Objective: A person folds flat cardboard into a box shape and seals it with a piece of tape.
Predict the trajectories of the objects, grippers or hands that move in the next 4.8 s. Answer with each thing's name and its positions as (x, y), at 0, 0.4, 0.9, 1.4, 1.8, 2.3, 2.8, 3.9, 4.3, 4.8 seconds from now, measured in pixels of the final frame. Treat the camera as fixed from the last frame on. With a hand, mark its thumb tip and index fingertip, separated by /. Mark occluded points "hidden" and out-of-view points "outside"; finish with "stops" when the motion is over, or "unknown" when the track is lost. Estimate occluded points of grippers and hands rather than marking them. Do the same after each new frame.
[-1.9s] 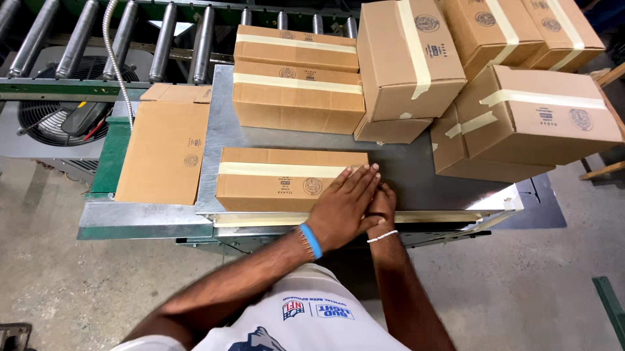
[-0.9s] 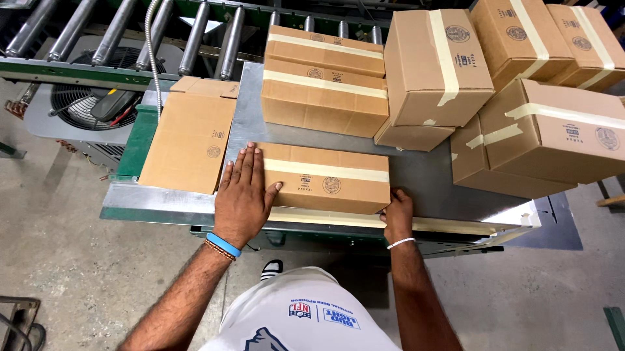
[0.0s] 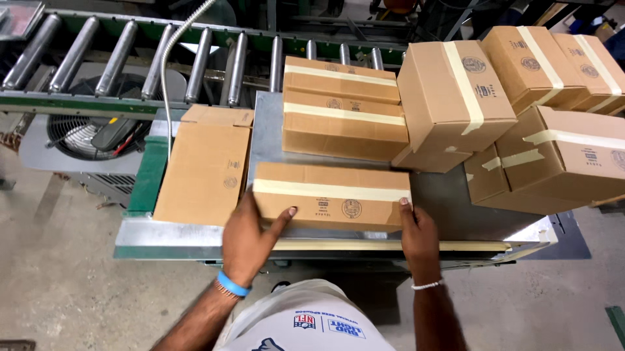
taped cardboard box: (332, 197) (314, 65) (336, 54) (335, 55) (340, 71) stops
foldable cardboard box: (205, 166) (205, 166) (205, 166) (205, 166) (211, 164) (211, 165) (125, 189) (354, 201) (352, 199) (350, 203)
left hand: (301, 207)/(257, 181) (272, 73)/(229, 39) (304, 38)/(276, 43) (223, 56)/(214, 66) (195, 185)/(162, 192) (169, 181)/(164, 188) (42, 217)/(25, 226) (296, 185)/(284, 186) (296, 234)/(289, 179) (296, 204)/(292, 185)
right hand: (407, 203)/(397, 219) (384, 68)/(404, 60) (365, 45)/(394, 44) (335, 62)/(360, 39) (265, 190)/(268, 173) (270, 207)/(269, 198) (336, 183)/(328, 177) (434, 204)/(414, 168) (399, 214)/(421, 165) (399, 204)/(405, 189)

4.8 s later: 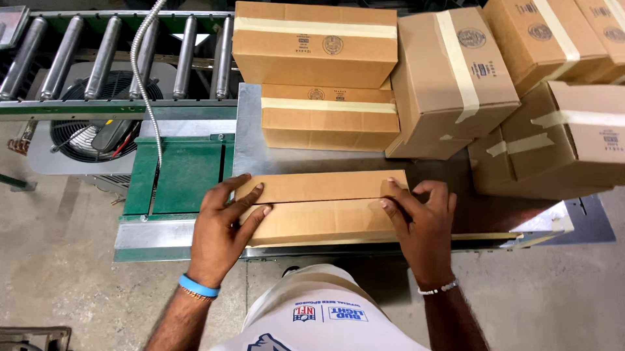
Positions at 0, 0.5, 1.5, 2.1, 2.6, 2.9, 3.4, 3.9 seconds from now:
foldable cardboard box: (322, 207) (318, 205) (325, 211) (332, 218) (333, 219) (337, 219) (331, 219) (313, 216)
strip of masking tape: hidden hidden (517, 243) (530, 267) (526, 344) outside (349, 209) (362, 203)
left hand: (268, 209)/(262, 189) (282, 237)/(283, 194) (263, 226)/(268, 188) (268, 225)/(272, 187) (270, 224)/(273, 187) (275, 227)/(277, 188) (286, 230)/(285, 190) (373, 228)/(356, 192)
right hand: (381, 203)/(388, 185) (391, 196)/(392, 170) (549, 213)/(551, 200) (567, 258)/(565, 254) (559, 318)/(556, 320) (513, 316)/(510, 318) (375, 165)/(374, 164) (381, 162)/(381, 162)

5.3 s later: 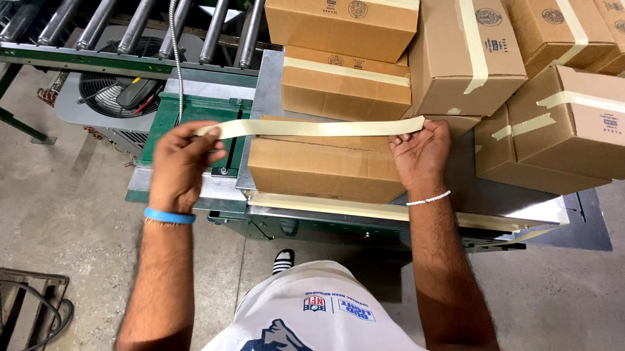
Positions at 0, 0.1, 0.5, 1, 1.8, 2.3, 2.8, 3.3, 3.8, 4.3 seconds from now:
strip of masking tape: (312, 128) (321, 130) (329, 129) (331, 129) (332, 129) (338, 135) (358, 147) (354, 143) (350, 146) (344, 148)
left hand: (214, 129)/(212, 122) (232, 133)/(233, 124) (252, 132)/(252, 130) (256, 136)/(256, 134) (245, 123)/(244, 122) (278, 157)/(279, 131) (277, 161)/(275, 138) (277, 149)/(283, 125) stops
right hand: (426, 122)/(420, 122) (426, 122)/(422, 123) (424, 121)/(421, 123) (422, 120)/(421, 123) (420, 121)/(418, 123) (431, 131)/(429, 132) (474, 144)/(473, 150) (467, 146)/(464, 155) (450, 152)/(450, 160) (439, 158)/(441, 165)

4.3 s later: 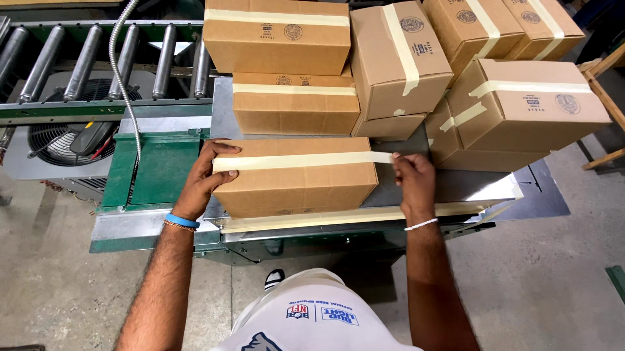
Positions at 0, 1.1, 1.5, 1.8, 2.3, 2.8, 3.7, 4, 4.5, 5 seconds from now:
foldable cardboard box: (295, 176) (290, 175) (299, 176) (300, 175) (292, 175) (284, 188) (300, 193) (297, 192) (299, 198) (298, 173)
strip of masking tape: (303, 160) (320, 159) (298, 162) (299, 161) (291, 163) (285, 188) hidden hidden hidden hidden
left hand: (235, 174)/(237, 152) (334, 189)/(317, 149) (248, 182)/(221, 151) (246, 179)/(222, 152) (246, 180)/(213, 158) (200, 190)/(204, 185) (233, 192)/(217, 182) (263, 197)/(245, 186) (253, 194)/(222, 158) (266, 177)/(254, 157)
right hand: (394, 155)/(397, 161) (368, 170)/(369, 173) (367, 172)/(368, 175) (372, 179)/(367, 181) (380, 154)/(367, 157) (367, 187)/(361, 182) (373, 196)/(380, 177) (345, 194)/(355, 171) (337, 196)/(362, 170) (343, 157)/(352, 159)

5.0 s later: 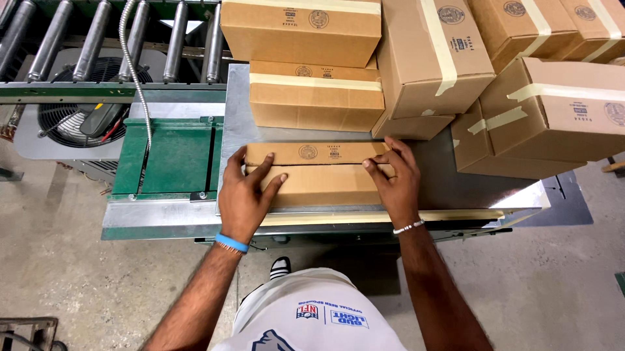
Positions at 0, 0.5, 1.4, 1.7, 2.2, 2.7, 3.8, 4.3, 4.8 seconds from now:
strip of masking tape: (514, 220) (514, 220) (502, 224) (503, 220) (504, 218) (509, 241) (334, 235) (332, 180) (347, 161)
left hand: (283, 177)/(272, 155) (293, 187)/(272, 155) (279, 184)/(267, 157) (279, 182)/(265, 156) (278, 183)/(267, 157) (279, 182)/(266, 157) (289, 186)/(271, 154) (296, 186)/(275, 153) (367, 192)/(341, 136)
right hand: (366, 159)/(374, 161) (394, 171)/(398, 168) (543, 197)/(533, 182) (539, 197)/(534, 187) (540, 191)/(537, 190) (560, 244)/(551, 245) (346, 207)/(352, 210) (354, 139)/(354, 142) (354, 138)/(354, 139)

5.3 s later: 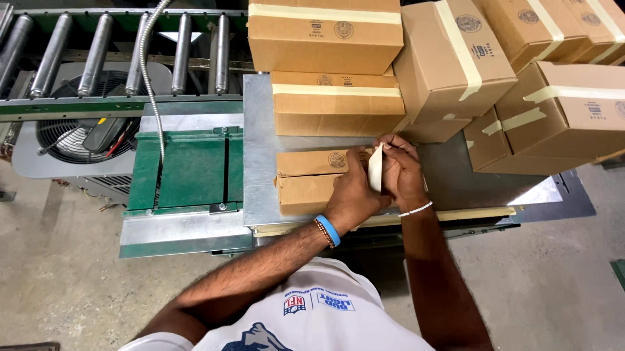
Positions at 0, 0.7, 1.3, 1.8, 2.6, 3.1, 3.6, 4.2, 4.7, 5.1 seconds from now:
strip of masking tape: (375, 169) (344, 167) (324, 154) (326, 154) (338, 169) (338, 170) (345, 170) (345, 169) (346, 172) (363, 161)
left hand: (390, 198)/(364, 150) (306, 204)/(303, 167) (256, 179)/(252, 163) (255, 168)/(250, 164) (275, 171)/(273, 171) (277, 173)/(274, 176) (273, 177)/(261, 185) (271, 178)/(269, 181) (263, 170)/(260, 172) (301, 189)/(299, 163)
right hand: (385, 147)/(381, 144) (399, 140)/(395, 139) (416, 139)/(415, 138) (401, 138)/(424, 134) (418, 147)/(430, 146) (416, 150)/(428, 147) (416, 151)/(428, 148) (415, 150)/(428, 147) (417, 151)/(430, 149) (454, 152)/(461, 150)

